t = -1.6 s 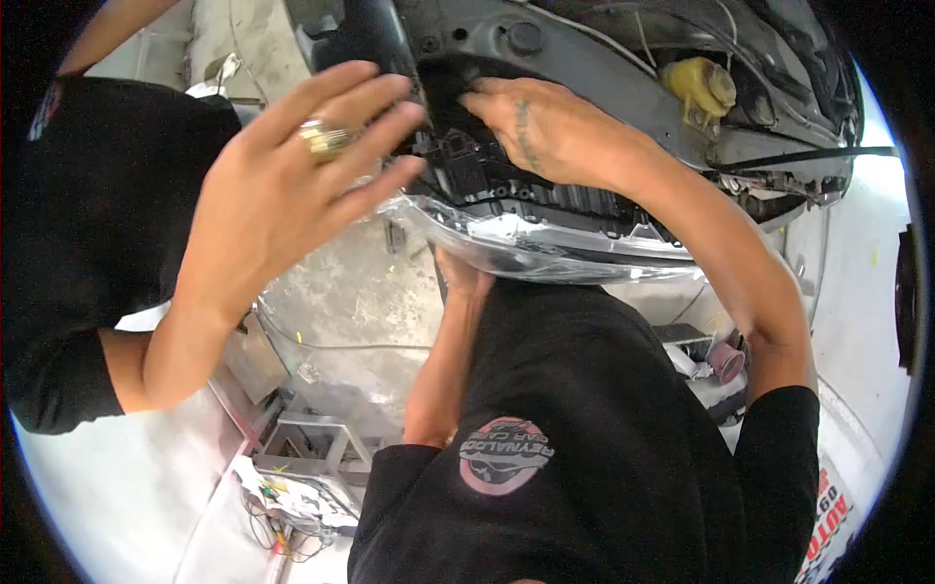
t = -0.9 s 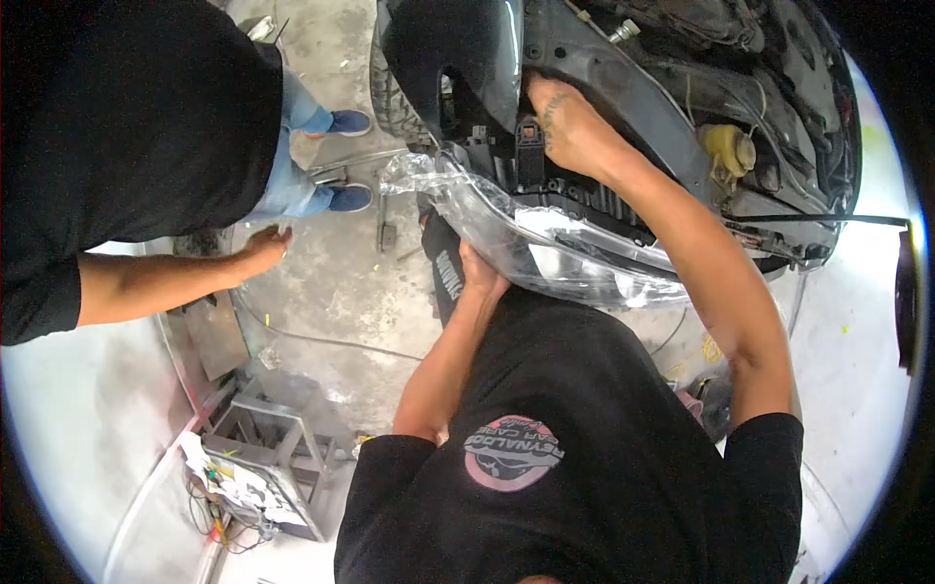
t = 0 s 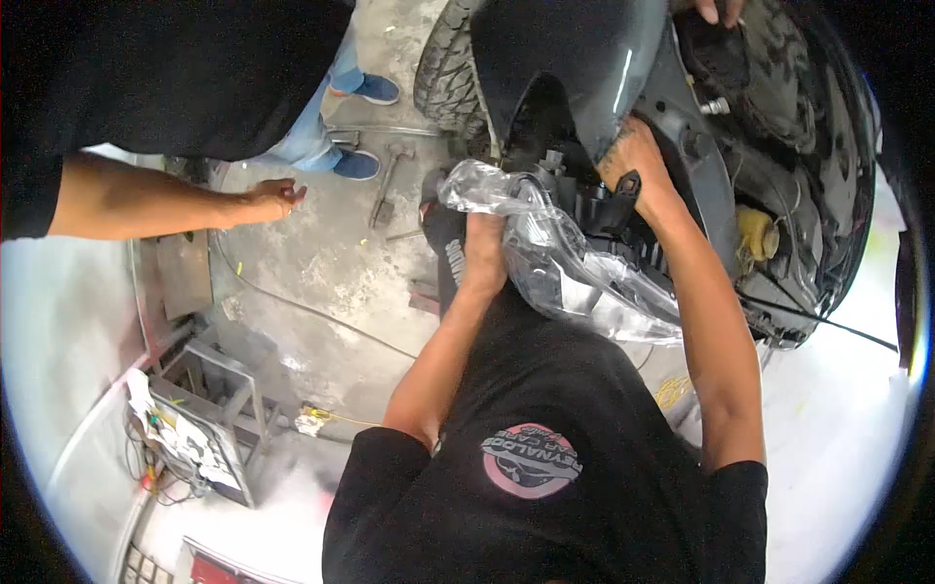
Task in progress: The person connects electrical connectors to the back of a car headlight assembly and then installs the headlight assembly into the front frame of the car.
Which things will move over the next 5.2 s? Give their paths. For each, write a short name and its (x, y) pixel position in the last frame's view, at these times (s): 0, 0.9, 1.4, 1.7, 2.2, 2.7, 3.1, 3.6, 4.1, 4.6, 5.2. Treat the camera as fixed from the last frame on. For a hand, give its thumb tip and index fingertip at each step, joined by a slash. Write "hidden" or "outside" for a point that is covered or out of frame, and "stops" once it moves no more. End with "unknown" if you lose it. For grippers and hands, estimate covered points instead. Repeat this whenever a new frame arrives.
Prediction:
plastic-wrapped headlight assembly: (577, 255) (579, 256) (589, 252) (591, 255) (592, 247) (611, 266) (603, 264) (604, 264) (592, 259) (587, 269) (589, 292)
left hand: (482, 210)/(499, 188) (505, 195)/(515, 193) (510, 189)/(519, 184) (508, 190)/(516, 184) (479, 183)/(503, 171) (474, 174)/(480, 162) (473, 178)/(492, 165) (492, 171)/(513, 170) (502, 170)/(520, 168) (499, 196)/(509, 195) (515, 225)/(507, 207)
right hand: (594, 141)/(589, 137) (617, 138)/(601, 130) (613, 129)/(598, 123) (619, 130)/(608, 128) (693, 214)/(683, 179) (726, 356)/(720, 343) (714, 338)/(694, 319) (711, 344)/(695, 326) (703, 349)/(693, 331) (710, 352)/(701, 333) (706, 362)/(691, 346)

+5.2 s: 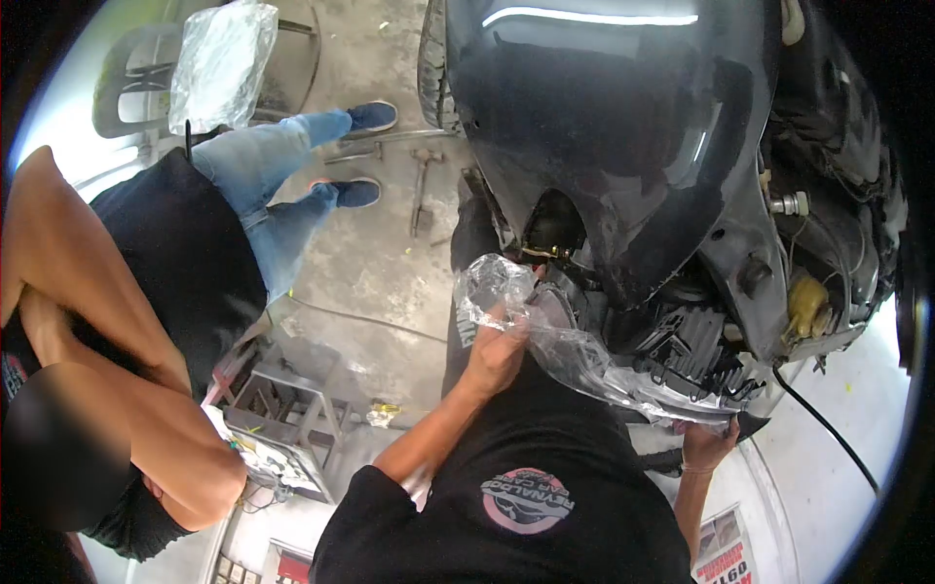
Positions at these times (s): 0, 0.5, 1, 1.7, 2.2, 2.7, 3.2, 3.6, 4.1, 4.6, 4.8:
plastic-wrapped headlight assembly: (621, 365) (622, 370) (623, 350) (626, 342) (632, 345) (628, 346) (623, 340) (635, 343) (635, 346) (648, 358) (650, 356)
left hand: (536, 327)/(530, 294) (543, 339)/(541, 311) (539, 305)/(554, 286) (537, 297)/(525, 256) (535, 296)/(526, 249) (529, 296)/(529, 261) (536, 290)/(538, 255) (542, 293)/(528, 240) (550, 308)/(520, 257) (535, 309)/(505, 257) (543, 315)/(513, 259)

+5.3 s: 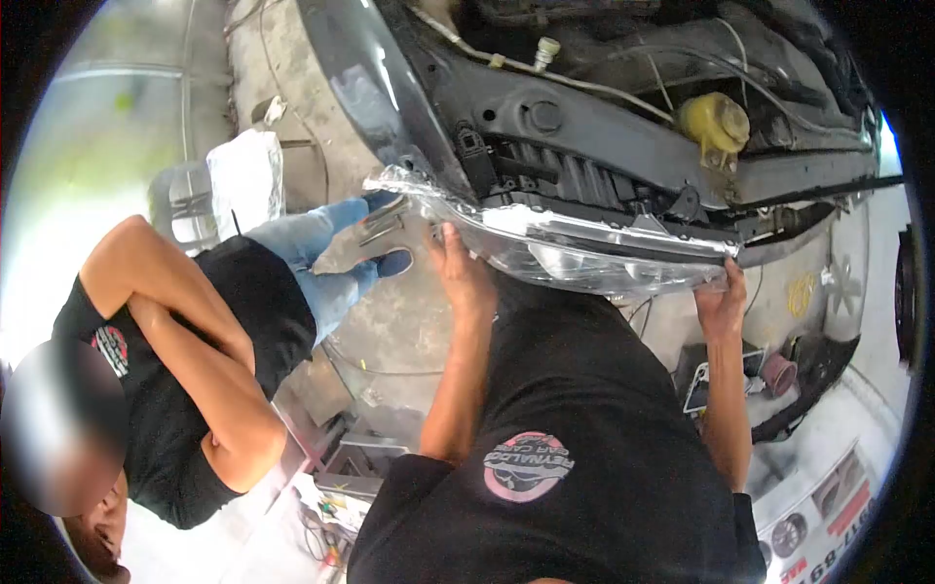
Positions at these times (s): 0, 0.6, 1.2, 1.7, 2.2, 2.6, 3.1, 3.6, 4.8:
left hand: (446, 230)/(433, 219) (443, 229)/(459, 212) (440, 231)/(459, 211) (436, 226)/(461, 203) (434, 222)/(455, 204) (429, 219)/(448, 207) (433, 225)/(461, 207) (438, 224)/(469, 202) (433, 224)/(457, 205)

